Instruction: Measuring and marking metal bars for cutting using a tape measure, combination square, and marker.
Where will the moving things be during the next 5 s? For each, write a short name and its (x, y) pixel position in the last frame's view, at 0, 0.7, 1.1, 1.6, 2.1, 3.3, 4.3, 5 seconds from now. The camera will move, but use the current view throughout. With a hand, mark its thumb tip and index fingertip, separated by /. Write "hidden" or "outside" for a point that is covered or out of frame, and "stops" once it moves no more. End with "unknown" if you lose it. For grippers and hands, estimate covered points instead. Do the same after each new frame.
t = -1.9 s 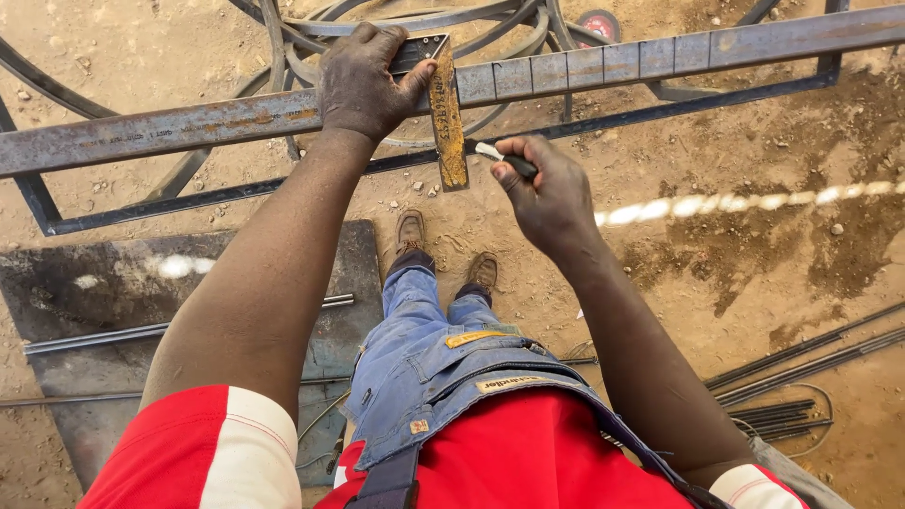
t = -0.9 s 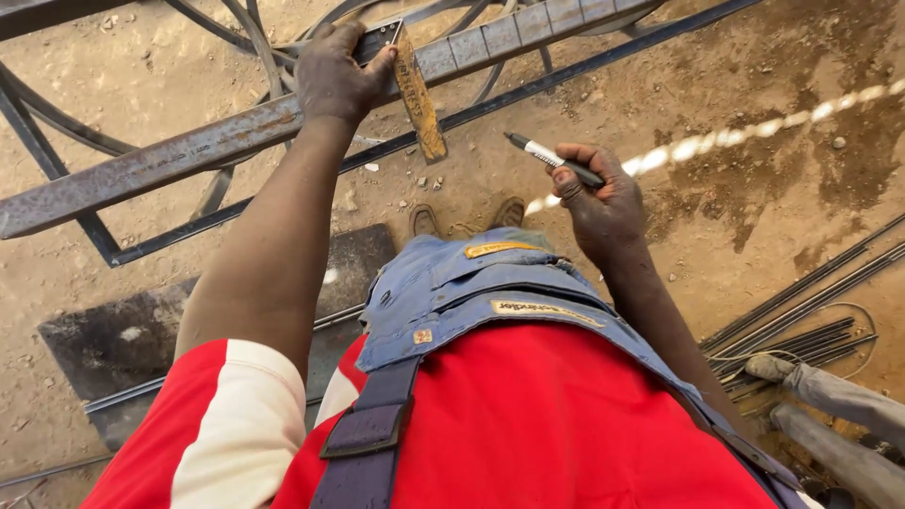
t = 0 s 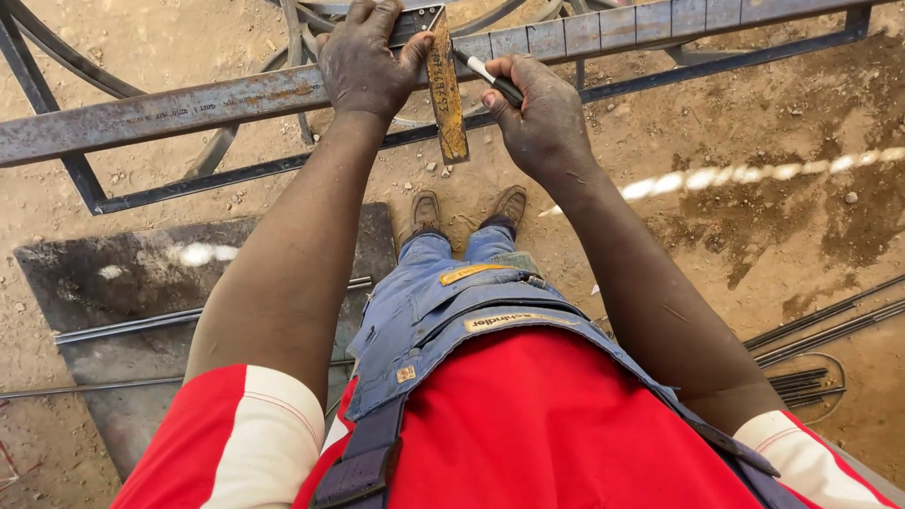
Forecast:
try square with yellow blade: (443, 78) (402, 85) (412, 84) (410, 86) (410, 86) (410, 81) (270, 26) (693, 250)
black and white marker: (488, 76) (537, 155) (524, 156) (476, 96) (472, 78) (453, 72) (757, 171) (814, 163)
left hand: (432, 36)/(403, 7) (386, 47)/(363, 19) (396, 46)/(370, 16) (394, 45)/(367, 15) (394, 44)/(369, 18) (398, 45)/(368, 16) outside/(273, 13) (824, 177)/(774, 181)
right hand: (490, 97)/(487, 74) (539, 170)/(534, 149) (527, 175)/(522, 153) (479, 115)/(477, 94) (474, 94)/(469, 73) (456, 96)/(453, 74) (784, 206)/(772, 188) (812, 180)/(796, 164)

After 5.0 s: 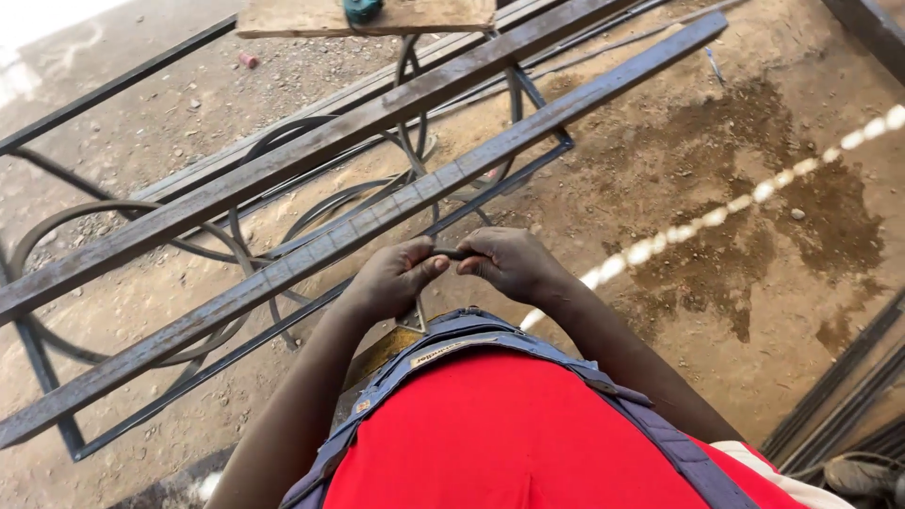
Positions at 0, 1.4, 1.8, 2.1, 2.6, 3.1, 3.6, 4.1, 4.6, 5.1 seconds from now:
try square with yellow blade: (393, 339) (430, 300) (411, 332) (410, 343) (255, 408) (214, 387) (193, 391) (191, 392) (208, 382) (263, 340)
black and white marker: (452, 254) (510, 228) (475, 255) (463, 269) (580, 262) (550, 266) (486, 275) (474, 286) (486, 282) (530, 246)
square steel tube with marked lines: (420, 192) (420, 192) (420, 192) (420, 192) (401, 215) (422, 214) (424, 212) (423, 213) (410, 212) (432, 202)
left hand: (449, 262)/(439, 273) (465, 218)/(474, 251) (460, 243)/(455, 266) (453, 262)/(451, 282) (240, 333)/(224, 331) (204, 333)/(193, 331) (188, 348)/(186, 336) (189, 344)/(188, 334) (204, 336)/(198, 327) (239, 301)/(245, 301)
right hand: (457, 265)/(456, 257) (506, 236)/(509, 221) (484, 257)/(478, 257) (474, 268)/(464, 265) (580, 267)/(579, 258) (550, 277)/(550, 270) (484, 281)/(491, 276) (471, 294)/(478, 288) (486, 296)/(492, 292) (537, 259)/(539, 252)

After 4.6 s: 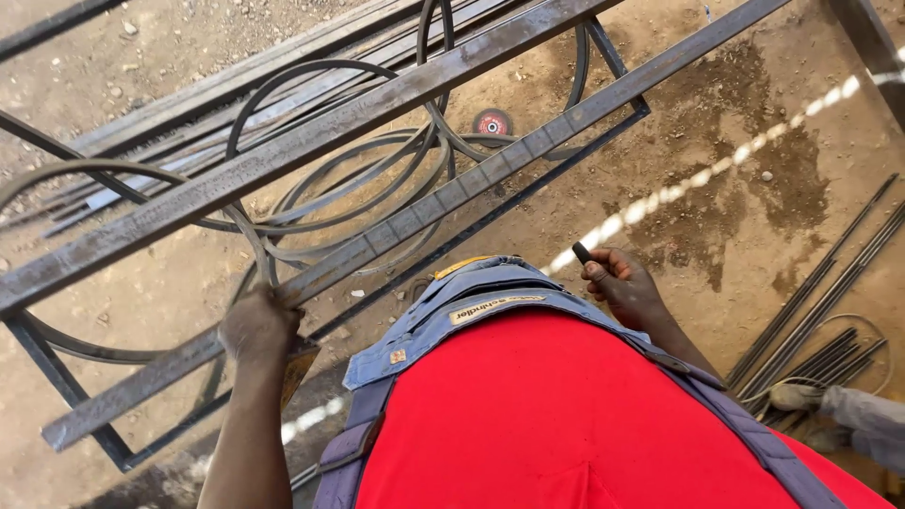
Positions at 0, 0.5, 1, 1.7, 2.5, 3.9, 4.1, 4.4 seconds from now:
try square with yellow blade: (297, 368) (344, 318) (299, 342) (301, 354) (276, 347) hidden hidden hidden
black and white marker: (584, 256) (623, 218) (625, 225) (622, 243) (536, 251) outside outside outside
square steel tube with marked lines: (481, 175) (496, 170) (501, 165) (490, 170) (494, 178) stops
left hand: (287, 318)/(275, 307) (315, 277)/(318, 276) (268, 291)/(271, 291) (284, 291)/(275, 296) (239, 293)/(217, 288) unknown
right hand: (588, 270)/(586, 265) (634, 232)/(630, 224) (628, 238)/(622, 230) (628, 253)/(622, 245) (537, 260)/(537, 254) outside outside outside

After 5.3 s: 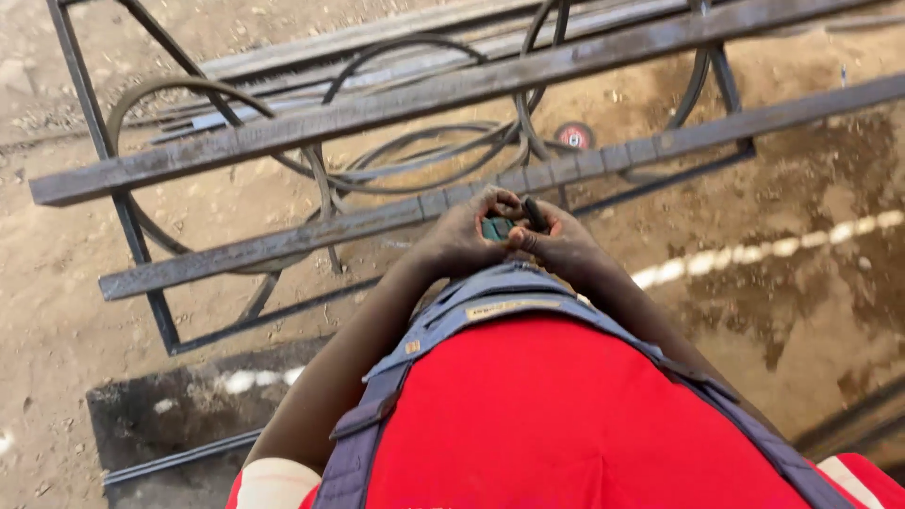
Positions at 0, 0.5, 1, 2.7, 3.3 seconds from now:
black and white marker: (534, 215) (580, 299) (650, 309) (506, 238) (522, 173)
square steel tube with marked lines: (537, 177) (541, 167) (551, 159) (543, 161) (570, 166)
teal tape measure: (496, 228) hidden hidden hidden (261, 195)
left hand: (517, 243)/(517, 202) (352, 265)/(341, 230) (361, 269)/(335, 235) (342, 265)/(336, 222) (276, 191)/(258, 174)
right hand: (501, 230)/(508, 213) (555, 304)/(556, 299) (627, 309)/(620, 301) (495, 237)/(500, 217) (514, 184)/(529, 162)

